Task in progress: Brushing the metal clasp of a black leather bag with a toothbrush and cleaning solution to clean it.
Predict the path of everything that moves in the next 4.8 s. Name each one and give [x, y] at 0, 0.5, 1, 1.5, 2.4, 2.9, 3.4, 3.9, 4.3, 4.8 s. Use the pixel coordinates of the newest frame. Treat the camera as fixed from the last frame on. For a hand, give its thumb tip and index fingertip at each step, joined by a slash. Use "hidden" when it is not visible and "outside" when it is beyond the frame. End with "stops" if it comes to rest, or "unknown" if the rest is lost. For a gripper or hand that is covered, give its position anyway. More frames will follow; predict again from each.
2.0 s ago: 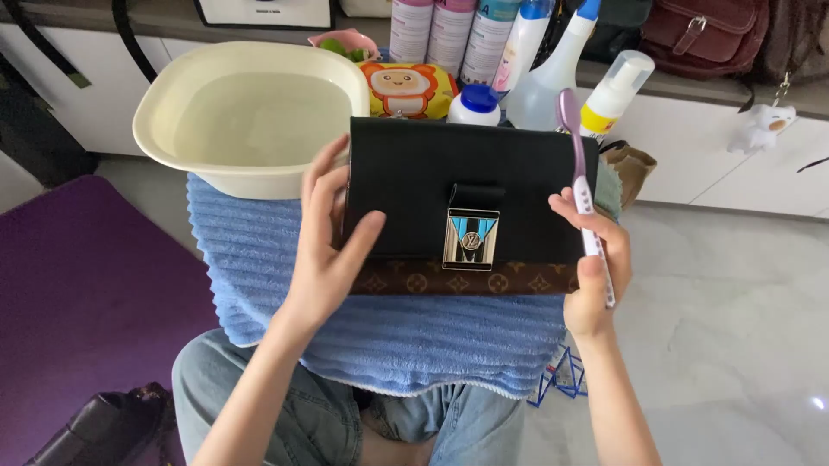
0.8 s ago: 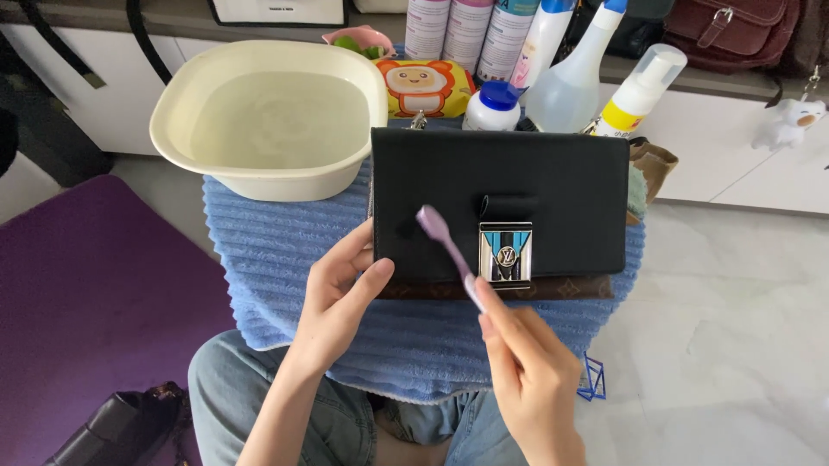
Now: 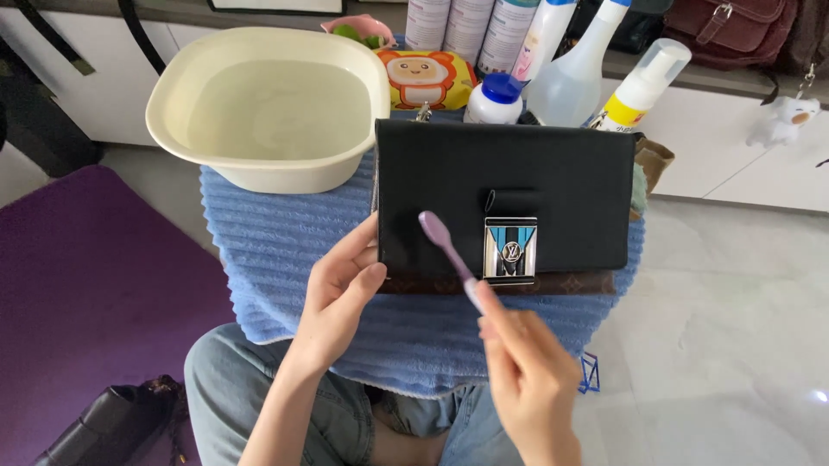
purple and white toothbrush: [471, 283] [441, 309] [464, 322] [504, 313] [485, 336] [500, 304] [479, 301] [450, 310] [448, 301] [452, 299]
left hand: [383, 262]/[392, 202] [383, 264]/[401, 201] [393, 253]/[404, 202] [393, 255]/[406, 205] [393, 259]/[404, 207] [391, 262]/[405, 211] [391, 265]/[404, 213] [391, 270]/[395, 216] stops
right hand: [495, 321]/[484, 291] [466, 345]/[455, 313] [487, 359]/[484, 329] [520, 352]/[518, 318] [495, 377]/[499, 343] [511, 346]/[513, 312] [493, 344]/[496, 307] [473, 349]/[467, 313] [470, 339]/[460, 305] [481, 335]/[468, 300]

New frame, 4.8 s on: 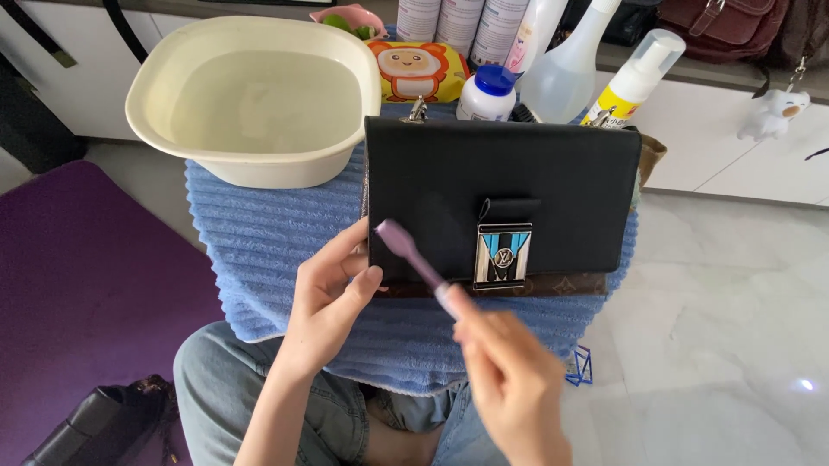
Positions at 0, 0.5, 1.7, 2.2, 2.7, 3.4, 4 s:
purple and white toothbrush: [443, 291] [465, 266] [475, 240] [454, 255] [459, 270] [458, 260] [439, 315]
right hand: [473, 327]/[460, 292] [489, 307]/[478, 274] [497, 287]/[487, 244] [471, 305]/[464, 259] [483, 320]/[472, 274] [474, 308]/[471, 262] [462, 358]/[453, 318]

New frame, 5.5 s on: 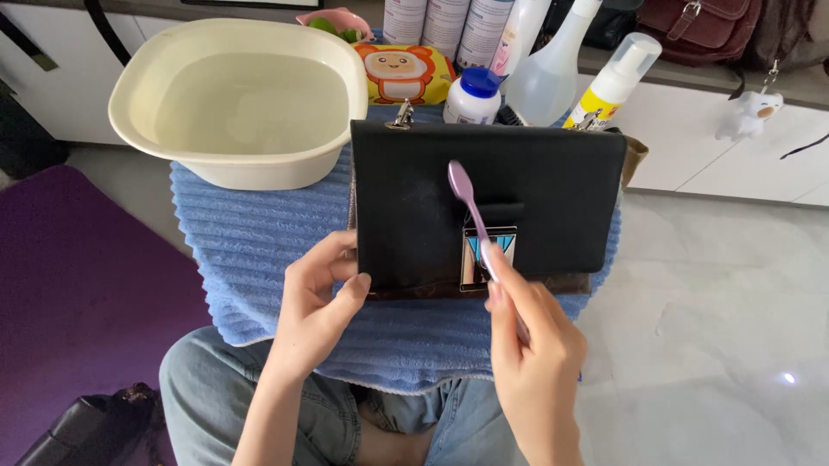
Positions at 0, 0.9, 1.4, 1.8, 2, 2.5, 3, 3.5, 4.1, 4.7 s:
black leather handbag with metal clasp: [486, 208] [493, 226] [493, 228] [500, 239] [500, 237] [501, 233] [494, 226] [492, 224] [487, 222] [486, 222]
purple and white toothbrush: [487, 247] [414, 273] [412, 276] [406, 309] [451, 316] [506, 276] [488, 259] [434, 285] [423, 287] [493, 235]
left hand: [369, 268]/[382, 245] [364, 301]/[359, 299] [360, 306]/[353, 298] [360, 314]/[360, 304] [357, 313]/[365, 296] [367, 267]/[356, 272] [368, 238]/[386, 194] [366, 238]/[382, 186] [342, 246]/[384, 191] [375, 246]/[381, 197]
right hand: [501, 291]/[495, 256] [433, 323]/[428, 279] [433, 324]/[423, 279] [429, 334]/[420, 311] [458, 344]/[462, 313] [507, 317]/[511, 277] [506, 303]/[493, 263] [451, 328]/[440, 290] [444, 326]/[430, 290] [507, 283]/[498, 239]

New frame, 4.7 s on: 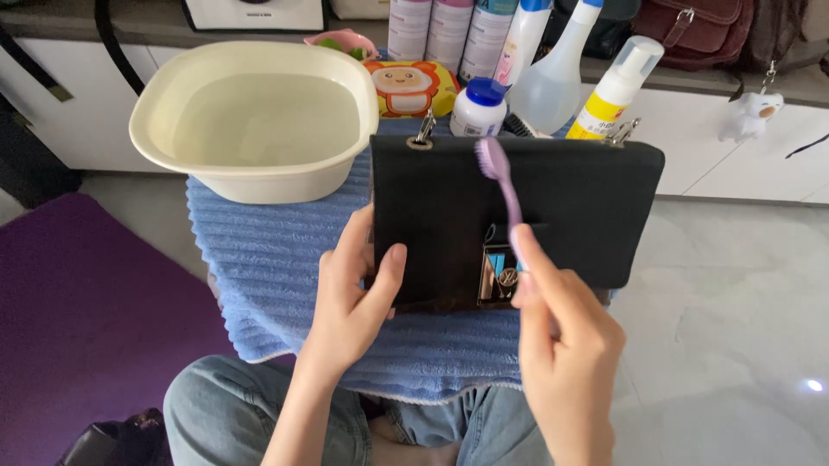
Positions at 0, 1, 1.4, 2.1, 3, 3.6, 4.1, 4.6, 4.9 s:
black leather handbag with metal clasp: [510, 220] [522, 240] [524, 238] [522, 241] [519, 237] [515, 235] [519, 240] [513, 237] [513, 262]
purple and white toothbrush: [518, 233] [560, 265] [493, 269] [505, 277] [584, 281] [554, 260] [627, 253] [591, 305] [591, 316]
left hand: [400, 248]/[403, 200] [405, 281]/[417, 262] [404, 279]/[410, 274] [411, 266]/[415, 257] [405, 264]/[413, 253] [405, 261]/[416, 240] [409, 266]/[419, 246] [404, 262]/[411, 247] [446, 399]/[375, 277]
right hand: [534, 282]/[524, 237] [576, 317]/[573, 266] [518, 321]/[506, 274] [530, 319]/[512, 287] [615, 315]/[595, 279] [594, 255]/[565, 249] [662, 258]/[640, 246] [610, 325]/[605, 305] [601, 339]/[600, 318]

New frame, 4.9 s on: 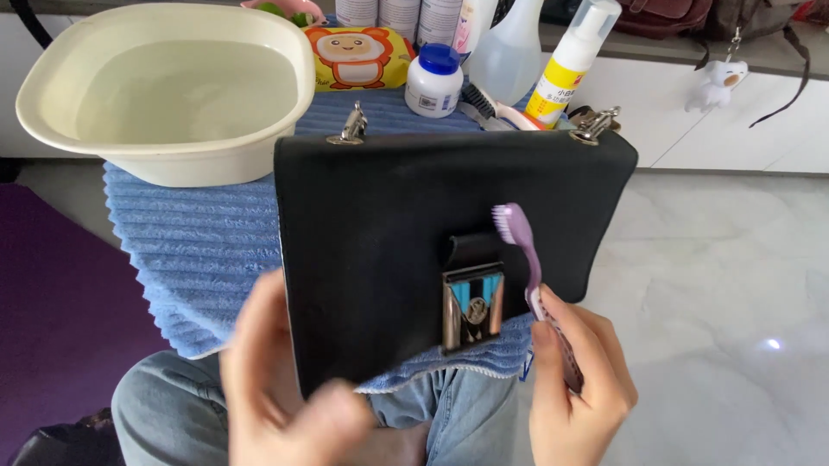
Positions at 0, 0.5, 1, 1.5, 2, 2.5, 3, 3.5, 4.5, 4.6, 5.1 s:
black leather handbag with metal clasp: [447, 243] [451, 238] [458, 233] [465, 260] [453, 249] [449, 239] [471, 245] [467, 240] [463, 241] stops
purple and white toothbrush: [535, 298] [504, 308] [517, 310] [605, 307] [575, 279] [538, 289] [521, 304] [527, 279] [609, 288] [607, 299] [611, 293]
left hand: [367, 400]/[297, 266] [442, 276]/[392, 237] [445, 367]/[442, 302] [449, 366]/[438, 296] [429, 342]/[409, 271] [426, 328]/[409, 259] [433, 340]/[439, 299] [440, 322]/[427, 276] [441, 312]/[425, 268] [441, 313]/[424, 267] [434, 320]/[416, 257]
right hand: [546, 322]/[544, 300] [515, 335]/[513, 303] [540, 326]/[535, 307] [642, 306]/[619, 298] [622, 268]/[589, 265] [585, 288]/[556, 279] [570, 297]/[539, 293] [568, 288]/[533, 275] [633, 302]/[622, 293] stops

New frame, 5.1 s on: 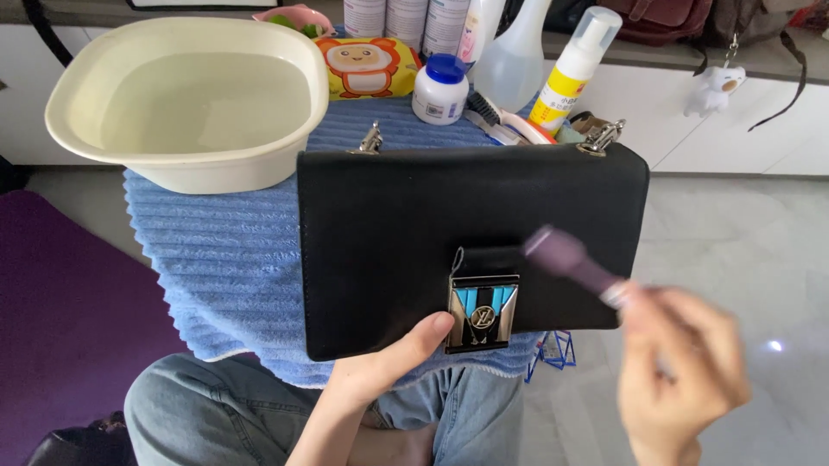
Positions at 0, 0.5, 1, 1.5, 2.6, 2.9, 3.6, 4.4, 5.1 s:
purple and white toothbrush: [617, 294] [594, 317] [641, 274] [554, 304] [607, 280] [611, 277] [640, 279] [692, 259] [560, 262]
right hand: [636, 304]/[626, 300] [642, 312]/[625, 311] [661, 295]/[651, 285] [603, 297]/[574, 300] [630, 299]/[619, 285] [634, 297]/[621, 283] [673, 285]/[663, 277] [712, 275]/[708, 262] [596, 275]/[584, 265]

